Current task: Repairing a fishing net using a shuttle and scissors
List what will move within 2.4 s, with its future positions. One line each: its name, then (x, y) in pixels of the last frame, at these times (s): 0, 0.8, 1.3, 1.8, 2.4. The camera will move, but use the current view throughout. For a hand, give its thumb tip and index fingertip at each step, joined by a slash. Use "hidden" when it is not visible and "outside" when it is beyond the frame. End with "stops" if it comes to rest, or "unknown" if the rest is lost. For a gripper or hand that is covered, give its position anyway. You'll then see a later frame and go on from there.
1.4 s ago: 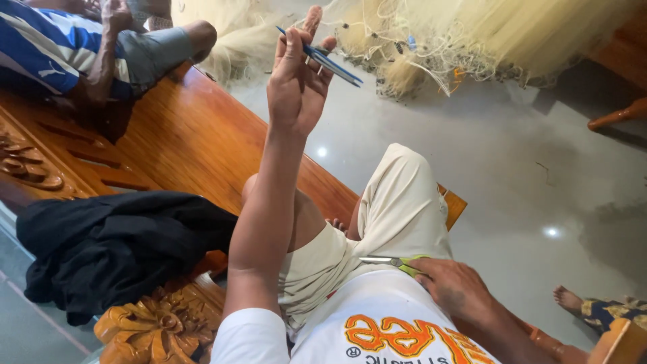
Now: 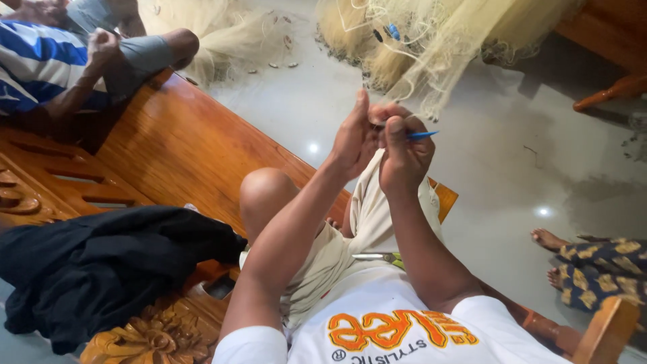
blue netting shuttle: (406, 136) (421, 160) (416, 161) (412, 173) (415, 166)
pale yellow fishing net: (445, 45) (431, 51) (427, 68) (431, 70) (436, 63)
left hand: (360, 92)/(391, 109) (328, 92)/(320, 75) (319, 116)/(302, 96) (313, 118)/(281, 85) (322, 123)/(294, 93)
right hand: (392, 118)/(389, 119) (401, 142)/(404, 144) (397, 144)/(400, 151) (392, 162)/(397, 161) (395, 157)/(399, 156)

